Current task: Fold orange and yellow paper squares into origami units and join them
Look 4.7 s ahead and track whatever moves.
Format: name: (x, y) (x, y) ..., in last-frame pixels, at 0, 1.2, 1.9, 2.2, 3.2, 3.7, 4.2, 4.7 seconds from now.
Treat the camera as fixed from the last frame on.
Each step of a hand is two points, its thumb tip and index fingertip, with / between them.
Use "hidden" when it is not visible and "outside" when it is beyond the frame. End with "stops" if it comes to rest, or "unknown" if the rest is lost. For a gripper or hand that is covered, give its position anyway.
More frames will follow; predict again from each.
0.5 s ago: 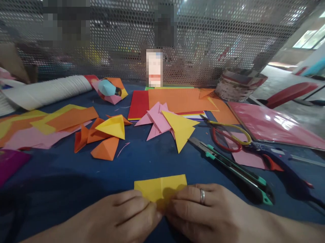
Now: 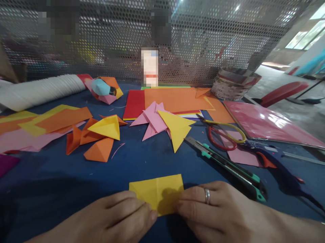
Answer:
yellow paper square: (157, 194) (156, 195) (157, 199) (153, 201) (155, 225) (161, 218) (152, 223) (154, 213)
left hand: (138, 239)/(157, 222) outside/(156, 225) unknown
right hand: (190, 224)/(195, 235) (187, 225)/(175, 225) (203, 214)/(196, 225) (160, 218)/(158, 175) (185, 193)/(172, 210) (183, 204)/(166, 208) (181, 215)/(156, 200) (183, 219)/(154, 205)

